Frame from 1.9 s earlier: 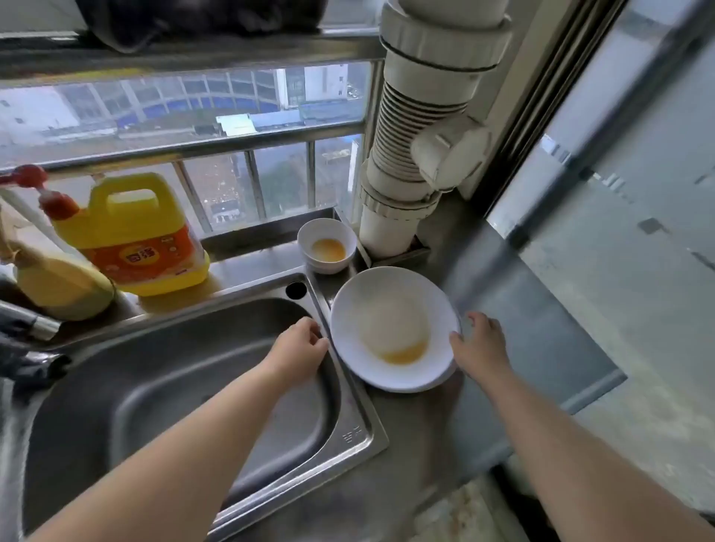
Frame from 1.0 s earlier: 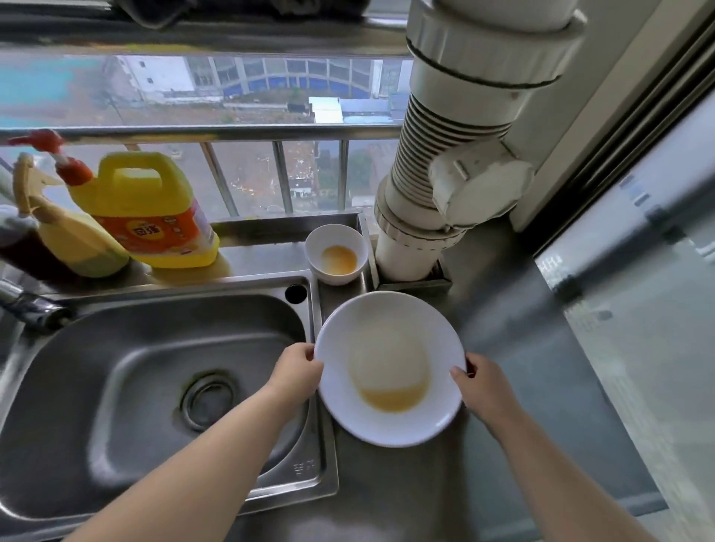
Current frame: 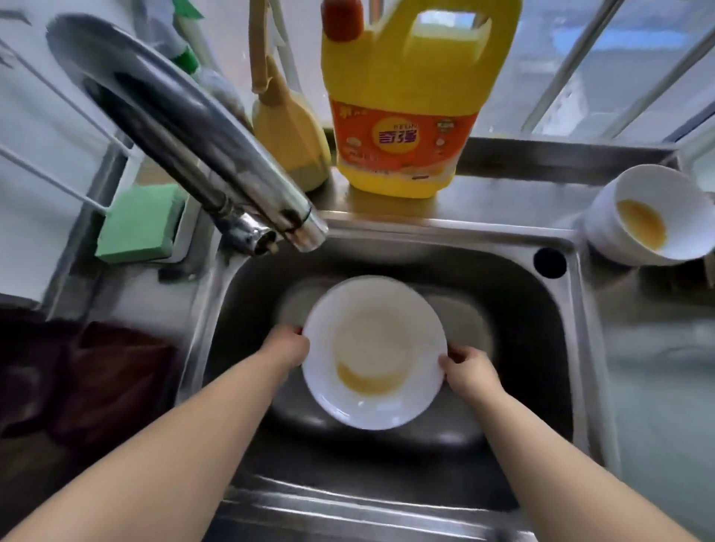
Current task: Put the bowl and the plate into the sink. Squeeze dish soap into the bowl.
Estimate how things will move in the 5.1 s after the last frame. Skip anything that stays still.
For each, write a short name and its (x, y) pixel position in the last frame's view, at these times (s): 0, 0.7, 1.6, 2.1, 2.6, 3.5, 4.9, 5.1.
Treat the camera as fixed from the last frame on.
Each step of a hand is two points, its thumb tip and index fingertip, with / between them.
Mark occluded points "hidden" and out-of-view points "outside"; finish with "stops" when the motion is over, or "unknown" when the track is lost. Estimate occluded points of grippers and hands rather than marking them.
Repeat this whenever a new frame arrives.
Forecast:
large white plate: (374, 352) (355, 360) stops
small white bowl: (651, 217) (651, 217) (651, 218) (375, 343) (351, 346) (332, 360) stops
green sponge: (141, 224) (141, 224) (141, 224) (141, 224) (141, 224) (141, 224) (297, 335) (373, 341)
left hand: (306, 345)/(311, 341) (313, 329)/(310, 319) (398, 328)/(407, 325) (301, 350)/(306, 342) (289, 359)/(293, 349) (256, 342)/(259, 333) (280, 374)/(288, 371) (313, 368)/(310, 368)
right hand: (442, 353)/(441, 346) (455, 337)/(453, 325) (656, 265)/(641, 254) (395, 362)/(391, 357) (370, 365)/(372, 361) (355, 341)/(360, 330) (294, 328)/(291, 311) (378, 324)/(373, 305)

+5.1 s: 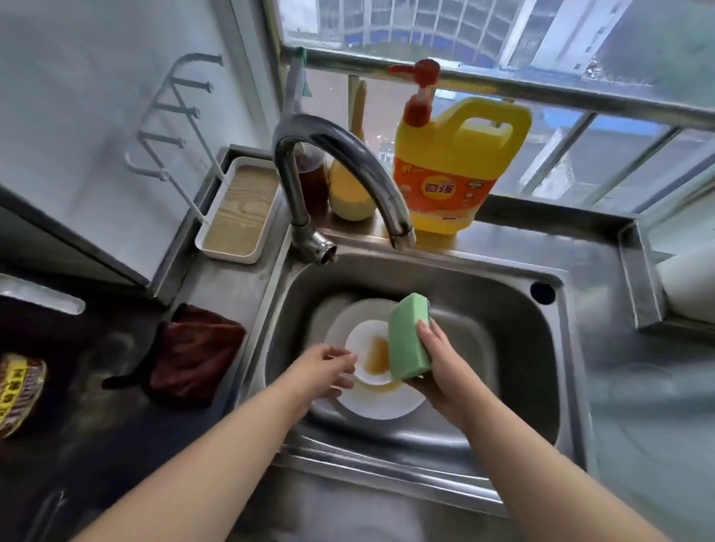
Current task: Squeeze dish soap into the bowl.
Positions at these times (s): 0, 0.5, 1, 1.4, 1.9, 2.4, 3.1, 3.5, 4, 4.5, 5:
green sponge: (409, 336) (434, 373) (442, 378) (432, 379) (246, 241) (223, 220) (242, 239) stops
yellow dish soap pump jug: (449, 170) (449, 170) (449, 170) (449, 170) (449, 170) (449, 170) (449, 170) (452, 184) (519, 282) (476, 386) (466, 406)
left hand: (358, 356)/(353, 357) (352, 349)/(346, 347) (343, 343)/(347, 348) (351, 353)/(339, 334) (222, 314)/(227, 304) (221, 325)/(228, 316) (342, 303)/(345, 299) (357, 286)/(361, 281) (395, 348)/(401, 348) (388, 370)/(394, 369) (424, 332)/(424, 363)
right hand: (415, 322)/(409, 310) (435, 358)/(435, 349) (440, 365)/(441, 357) (431, 365)/(432, 356) (234, 252)/(259, 233) (215, 235)/(233, 212) (453, 228)/(456, 218) (466, 138)/(480, 132) (546, 282)/(561, 280) (465, 347)/(475, 349) (448, 386)/(471, 378)

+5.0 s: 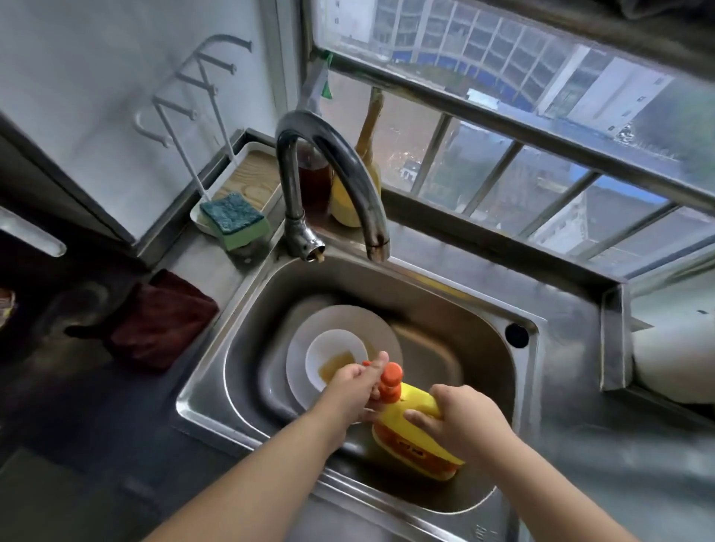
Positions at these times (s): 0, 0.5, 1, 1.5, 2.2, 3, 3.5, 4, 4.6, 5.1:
small white bowl: (335, 358) (335, 358) (335, 358) (335, 358) (335, 358) (335, 358) (335, 358) (335, 358) (337, 363) (341, 342)
yellow dish soap pump jug: (417, 430) (421, 429) (421, 428) (418, 428) (421, 426) (429, 419) (427, 414) (421, 415) (415, 414) (415, 415)
left hand: (388, 348)/(383, 378) (393, 365)/(389, 394) (395, 366)/(394, 387) (390, 366)/(391, 393) (401, 355)/(399, 386) (425, 338)/(418, 368) (418, 338)/(408, 366) (337, 343)/(324, 341) (312, 339)/(310, 336) (315, 328)/(317, 321)
right hand: (401, 406)/(427, 404) (405, 402)/(429, 405) (405, 401)/(428, 402) (402, 401)/(425, 403) (406, 394)/(432, 402) (424, 375)/(447, 395) (417, 372)/(440, 390) (411, 377)/(438, 393) (408, 387)/(434, 401) (410, 389)/(435, 403)

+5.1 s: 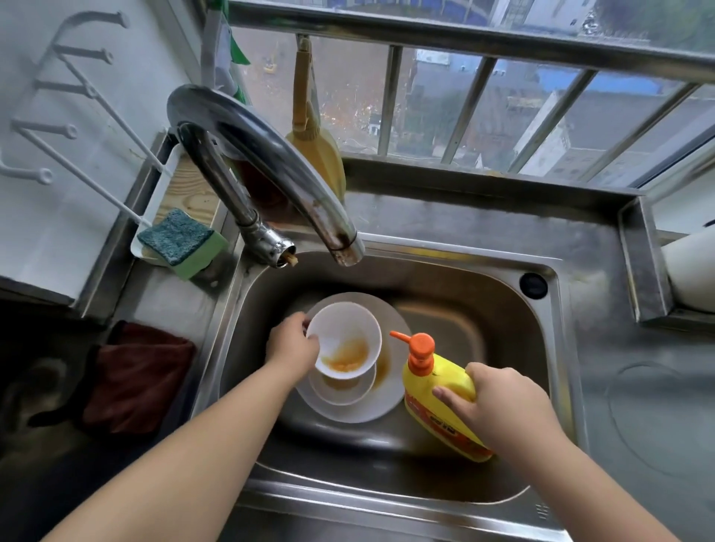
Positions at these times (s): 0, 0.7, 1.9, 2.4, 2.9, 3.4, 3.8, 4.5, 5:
small white bowl: (344, 340) (381, 318) (374, 319) stops
yellow dish soap pump jug: (444, 405) (450, 399) (431, 421) (434, 422) (433, 420) (476, 393) (522, 207) (432, 158) (419, 161)
left hand: (312, 334)/(313, 325) (355, 300)/(358, 300) (395, 361)/(397, 387) (403, 363)/(396, 379) (400, 362)/(387, 377) (364, 355)/(357, 363) (331, 311)/(328, 309) (319, 310)/(320, 309) (320, 312)/(322, 312)
right hand: (430, 380)/(462, 386) (459, 403)/(476, 401) (408, 403)/(442, 401) (412, 409)/(445, 402) (410, 402)/(443, 397) (457, 368)/(490, 371) (532, 161)/(577, 161) (430, 114)/(472, 106) (438, 111)/(455, 75)

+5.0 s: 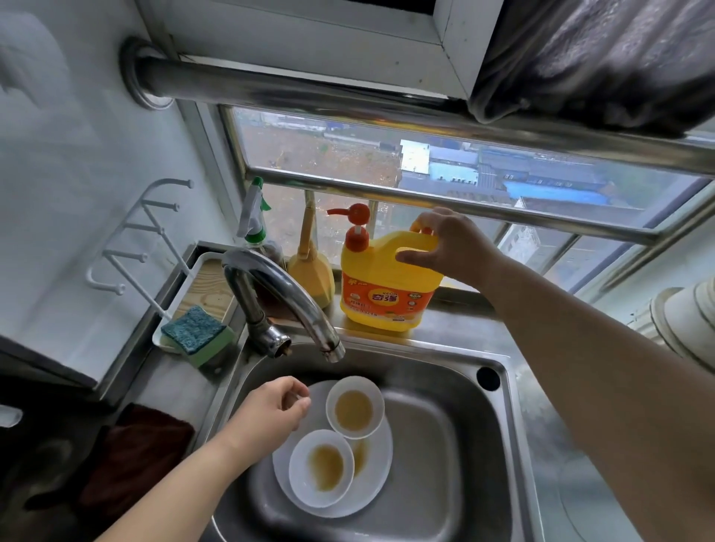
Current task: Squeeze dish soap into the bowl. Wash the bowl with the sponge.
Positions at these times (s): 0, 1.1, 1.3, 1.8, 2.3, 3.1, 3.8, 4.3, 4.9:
small white bowl: (322, 468) (322, 468) (322, 468) (322, 468) (322, 468) (322, 468) (321, 469) (342, 468) (350, 418)
green sponge: (198, 334) (198, 334) (198, 334) (198, 334) (194, 347) (372, 439) (407, 481) (429, 486) (451, 509)
yellow dish soap pump jug: (387, 283) (438, 295) (424, 286) (446, 280) stops
left hand: (307, 398)/(309, 399) (308, 413)/(311, 415) (291, 413)/(293, 416) (191, 351)/(189, 373) (187, 361)/(187, 363) (376, 476)/(363, 463) (305, 445)/(302, 442) (319, 486)/(334, 451) (332, 430)/(330, 404)
right hand: (398, 253)/(409, 229) (464, 251)/(476, 248) (444, 244)/(458, 239) (431, 285)/(447, 273) (336, 459)/(332, 448) (359, 433)/(390, 418) (394, 477)/(416, 452) (415, 481)/(437, 457) (436, 505)/(455, 478)

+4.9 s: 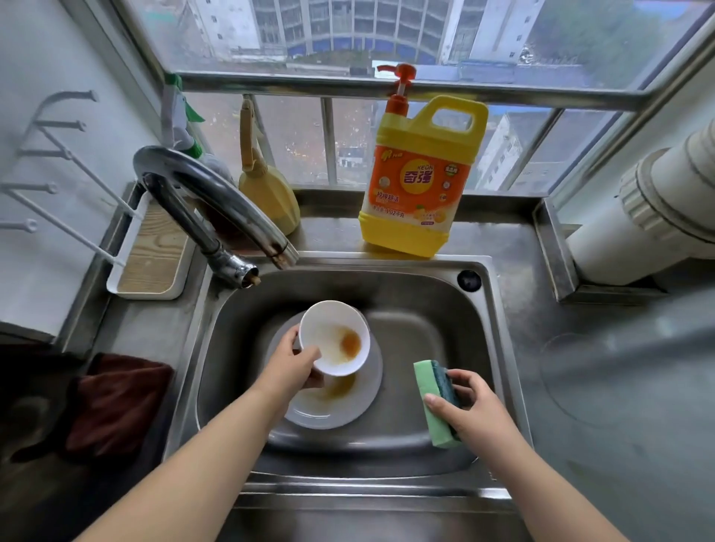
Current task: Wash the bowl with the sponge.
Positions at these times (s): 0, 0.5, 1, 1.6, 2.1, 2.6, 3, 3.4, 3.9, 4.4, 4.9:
small white bowl: (334, 338) (320, 352) (331, 356) (335, 357) (339, 334) (323, 323) (323, 338) (324, 354) (323, 347) (326, 351) (328, 343)
green sponge: (438, 401) (416, 394) (329, 387) (352, 372) (353, 343) (343, 333) (343, 351) (344, 355) (344, 358) (345, 365) (354, 358)
left hand: (315, 350)/(312, 327) (303, 363)/(305, 341) (310, 353)/(315, 331) (314, 337)/(327, 328) (324, 343)/(319, 315) (314, 340)/(323, 311) (310, 351)/(325, 321) (298, 364)/(329, 325) (300, 362)/(324, 319) (304, 364)/(325, 324) (316, 349)/(323, 315)
right hand: (423, 400)/(441, 375) (401, 391)/(415, 361) (331, 411)/(319, 386) (372, 405)/(355, 387) (370, 403)/(359, 376) (365, 359)/(354, 344) (363, 365)/(350, 346) (360, 363)/(342, 354) (354, 380)/(341, 357) (357, 383)/(345, 366) (360, 381)/(355, 359)

